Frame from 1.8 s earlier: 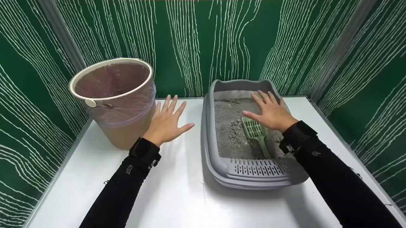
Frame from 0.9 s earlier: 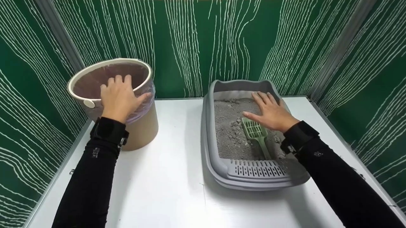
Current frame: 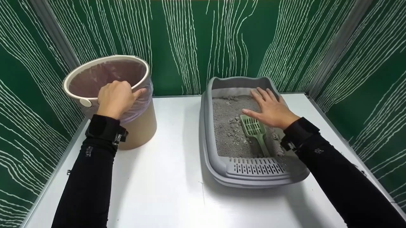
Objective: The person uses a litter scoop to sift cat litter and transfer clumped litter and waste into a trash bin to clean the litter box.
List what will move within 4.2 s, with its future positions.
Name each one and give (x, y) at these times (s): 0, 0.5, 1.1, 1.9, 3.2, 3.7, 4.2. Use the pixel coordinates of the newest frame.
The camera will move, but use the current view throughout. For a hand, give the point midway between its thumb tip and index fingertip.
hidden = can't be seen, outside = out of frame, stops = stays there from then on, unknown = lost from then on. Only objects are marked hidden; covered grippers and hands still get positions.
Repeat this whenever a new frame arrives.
beige trash bin with purple liner: (114, 100) (118, 103) (127, 109) (140, 115) stops
left hand: (145, 94) (150, 99) (164, 107) (178, 116) (174, 115) stops

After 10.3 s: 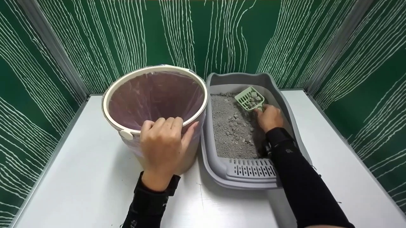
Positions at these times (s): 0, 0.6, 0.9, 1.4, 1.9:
green slotted litter scoop: (252, 101) (252, 99) (253, 87) (240, 61) (198, 77)
right hand: (267, 106) (266, 104) (268, 94) (261, 71) (224, 81)

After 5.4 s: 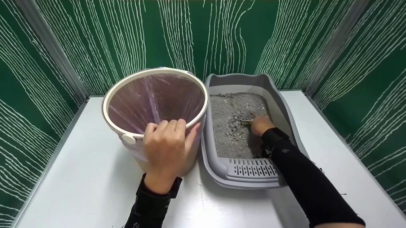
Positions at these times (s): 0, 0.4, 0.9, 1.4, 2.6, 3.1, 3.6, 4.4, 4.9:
green slotted litter scoop: hidden (247, 118) (250, 110) (251, 104) (249, 104) (248, 102) stops

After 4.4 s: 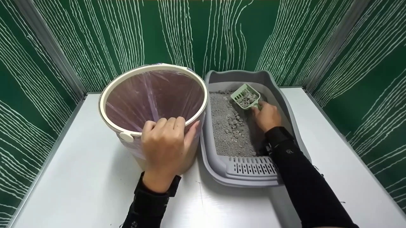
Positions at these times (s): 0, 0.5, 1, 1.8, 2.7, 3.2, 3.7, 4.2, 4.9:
green slotted litter scoop: (248, 99) (247, 98) (248, 100) (247, 100) (242, 74) (202, 72) (180, 88) (176, 90) (246, 131)
right hand: (264, 105) (264, 107) (264, 105) (263, 105) (259, 81) (228, 78) (209, 89) (210, 86) (266, 126)

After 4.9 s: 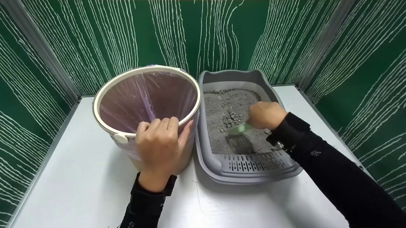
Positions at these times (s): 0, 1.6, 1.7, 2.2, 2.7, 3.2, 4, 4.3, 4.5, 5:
green slotted litter scoop: (240, 129) (232, 118) (232, 117) (234, 103) stops
right hand: (259, 124) (247, 122) (247, 121) (249, 111) (253, 109) (253, 110) (252, 107) stops

